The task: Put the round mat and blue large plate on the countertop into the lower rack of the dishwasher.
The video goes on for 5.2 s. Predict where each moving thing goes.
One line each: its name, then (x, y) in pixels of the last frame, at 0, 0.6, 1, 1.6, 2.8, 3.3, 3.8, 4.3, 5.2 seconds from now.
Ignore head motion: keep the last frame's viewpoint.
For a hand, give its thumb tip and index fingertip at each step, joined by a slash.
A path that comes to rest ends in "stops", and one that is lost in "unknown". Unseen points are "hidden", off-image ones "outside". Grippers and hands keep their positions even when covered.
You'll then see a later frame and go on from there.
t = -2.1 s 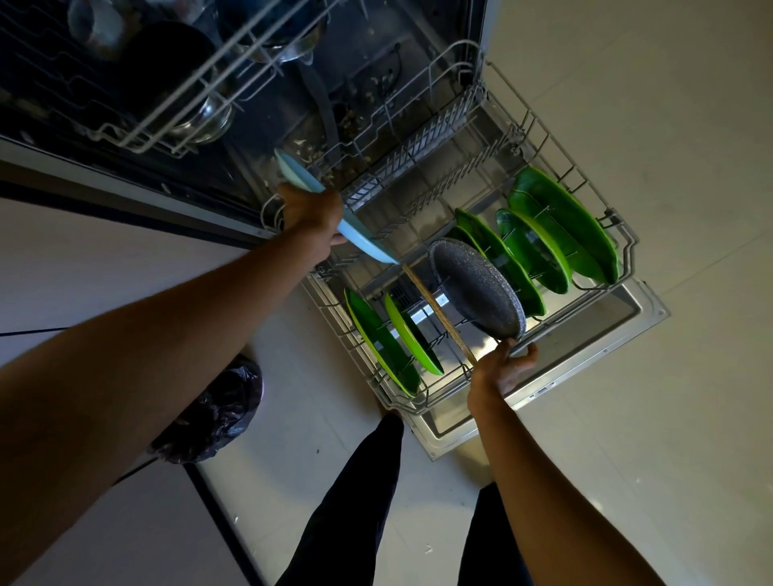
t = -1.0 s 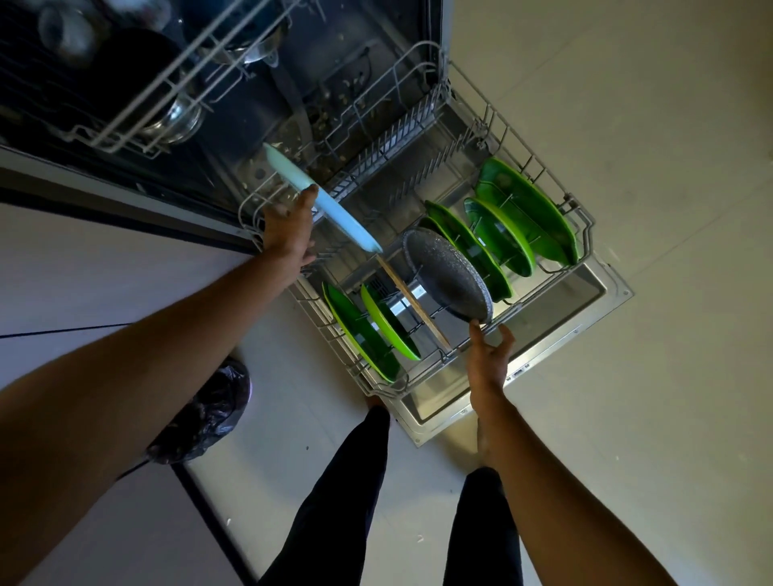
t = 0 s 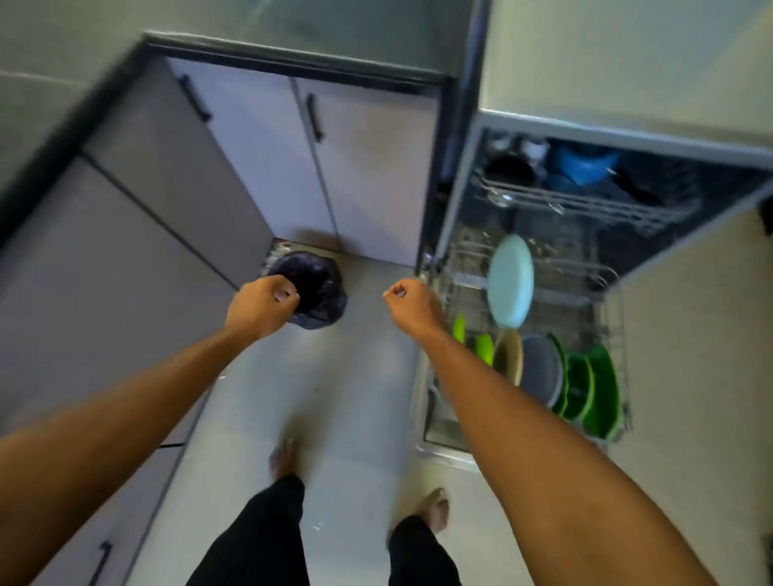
gray speckled round plate: hidden outside outside outside outside outside (173, 224) (469, 324) (607, 273)
left hand: (293, 298)/(296, 301) outside outside outside outside outside (106, 258)/(113, 267) (420, 345)/(418, 354) (534, 263)/(543, 260)
right hand: (386, 294)/(388, 302) outside outside outside outside outside (229, 188)/(222, 185) (517, 284)/(512, 283) (632, 281)/(634, 278)

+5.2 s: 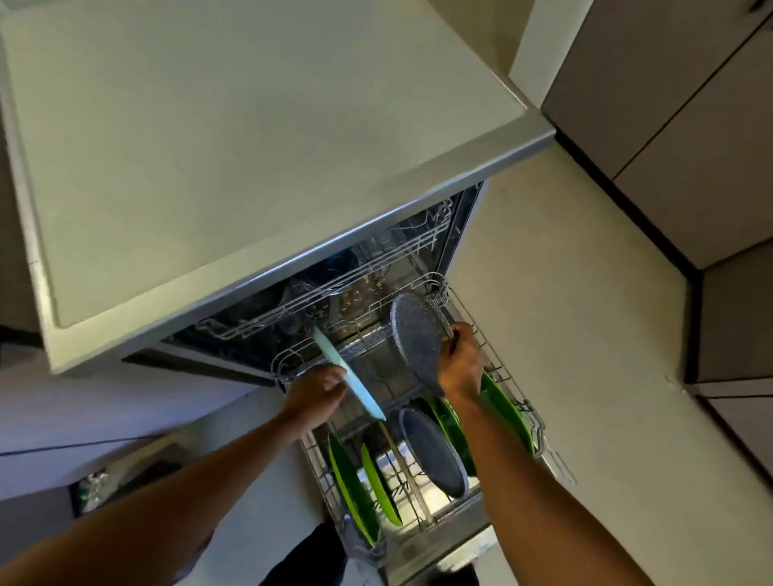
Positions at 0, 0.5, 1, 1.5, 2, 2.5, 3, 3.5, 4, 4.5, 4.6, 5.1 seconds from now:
gray speckled round plate: (420, 338) (434, 324) (416, 328) (416, 328) (425, 344) (425, 344) (425, 344) (425, 344) (425, 344) (425, 344) (425, 344) hidden
wire dishwasher rack with plates: (405, 417) (405, 417) (405, 417) (405, 417) (405, 417) (405, 417) (405, 417) (414, 405) (390, 363) (362, 319) (359, 312) (346, 295)
left hand: (342, 389)/(349, 381) (372, 331)/(367, 314) (374, 335)/(362, 306) (390, 325)/(374, 307) (397, 361)/(399, 352) (454, 522)/(462, 513) (492, 549)/(465, 503) (493, 540)/(457, 501) (454, 489)/(426, 447) (412, 422)/(388, 379) (407, 406)/(383, 368) (384, 358)/(358, 324)
right hand: (447, 338)/(447, 329) (458, 328)/(459, 322) (426, 348)/(429, 323) (426, 346)/(430, 323) (452, 371)/(446, 366) (482, 463)/(476, 461) (481, 550)/(473, 492) (477, 543)/(469, 489) (449, 490)/(438, 437) (400, 414)/(401, 375) (393, 397)/(395, 364) (370, 357)/(371, 315)

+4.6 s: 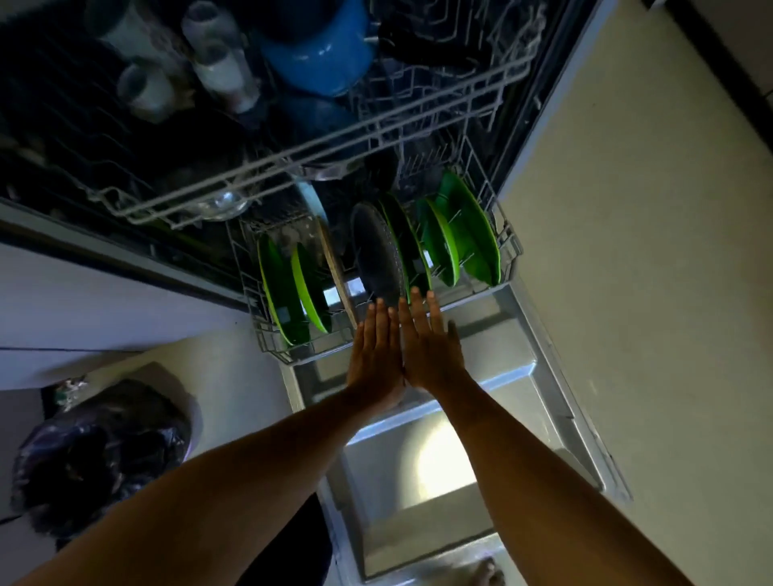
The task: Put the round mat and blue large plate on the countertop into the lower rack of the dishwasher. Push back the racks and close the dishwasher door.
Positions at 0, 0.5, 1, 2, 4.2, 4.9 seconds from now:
wire dishwasher rack with plates: (368, 230) (355, 206) (351, 193) (344, 199) (344, 199) hidden
silver dishwasher door: (437, 417) (437, 417) (437, 417) (437, 417) (494, 484) (353, 205)
left hand: (415, 364)/(389, 308) (392, 296)/(363, 244) (357, 279)/(351, 221) (384, 403)/(376, 372) outside (287, 155)/outside
right hand: (398, 349)/(407, 306) (375, 291)/(383, 233) (374, 276)/(371, 209) (448, 408)/(442, 378) outside/(624, 585) (397, 73)/(580, 103)

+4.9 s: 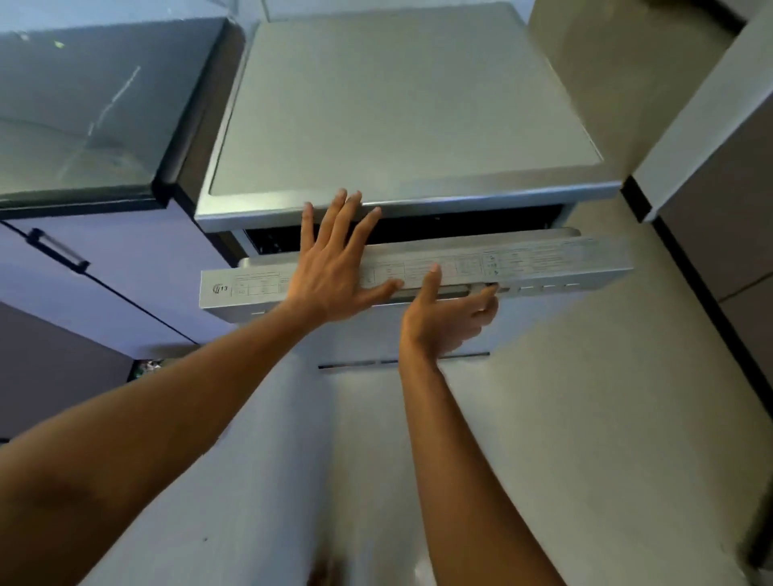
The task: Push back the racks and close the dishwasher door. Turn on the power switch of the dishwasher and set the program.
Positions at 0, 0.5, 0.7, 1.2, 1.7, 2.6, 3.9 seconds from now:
silver dishwasher door: (411, 296) (409, 280) (403, 276) (411, 276) (415, 281) stops
left hand: (400, 279)/(374, 209) (392, 241)/(375, 178) (392, 229)/(375, 176) (387, 225)/(379, 184) (388, 217)/(379, 187) (249, 79)/(202, 53) (251, 50)/(203, 18)
right hand: (435, 264)/(496, 285) (402, 250)/(395, 177) (400, 237)/(391, 171) (402, 225)/(395, 172) (401, 225)/(393, 173) (278, 11)/outside outside

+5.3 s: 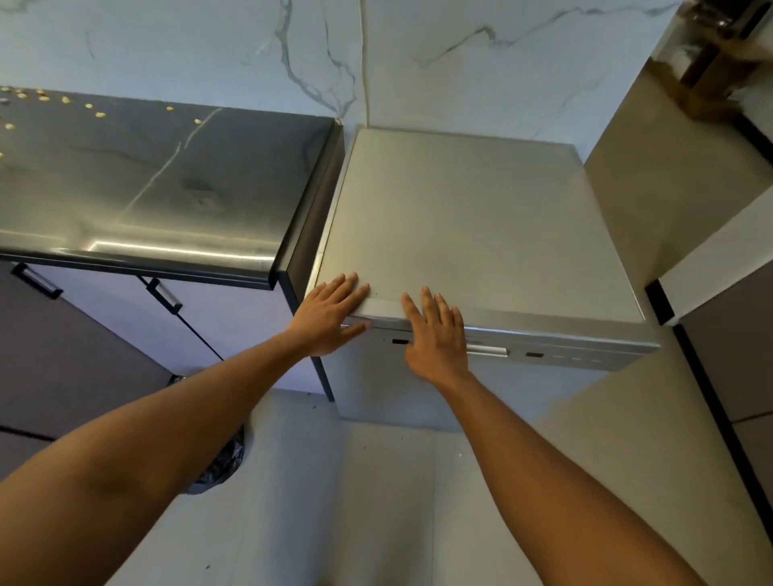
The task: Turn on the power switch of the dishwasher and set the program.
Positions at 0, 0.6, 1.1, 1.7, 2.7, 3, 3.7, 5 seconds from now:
left hand: (368, 324)/(365, 281) (332, 337)/(360, 287) (344, 340)/(360, 290) (347, 339)/(359, 291) (340, 343)/(357, 292) stops
right hand: (414, 343)/(409, 293) (430, 326)/(433, 294) (409, 373)/(433, 350) (364, 361)/(415, 364) (394, 398)/(390, 391) (419, 384)/(416, 374) (447, 350)/(456, 309) (446, 348)/(457, 310)

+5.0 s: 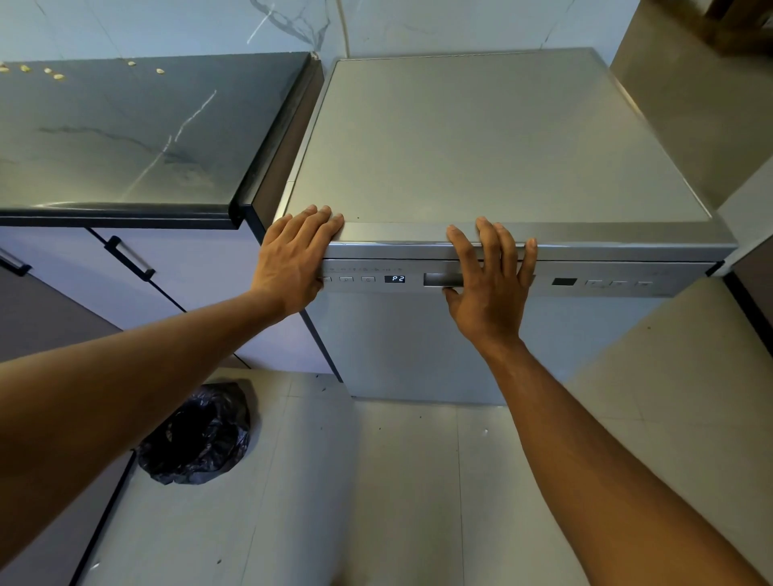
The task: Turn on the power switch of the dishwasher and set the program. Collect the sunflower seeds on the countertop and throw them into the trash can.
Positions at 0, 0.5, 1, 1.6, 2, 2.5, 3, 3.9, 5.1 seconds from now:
left hand: (324, 285)/(334, 218) (326, 286)/(335, 218) (325, 284)/(335, 218) (304, 272)/(336, 215) (296, 270)/(336, 213) (303, 285)/(335, 215) (305, 279)/(336, 218) (59, 160)/(50, 152) (11, 102)/outside
right hand: (452, 281)/(460, 226) (452, 282)/(460, 226) (448, 281)/(460, 226) (452, 293)/(457, 222) (463, 293)/(457, 222) (445, 291)/(456, 222) (454, 301)/(454, 230) (150, 151)/(160, 128) (109, 73)/(125, 58)

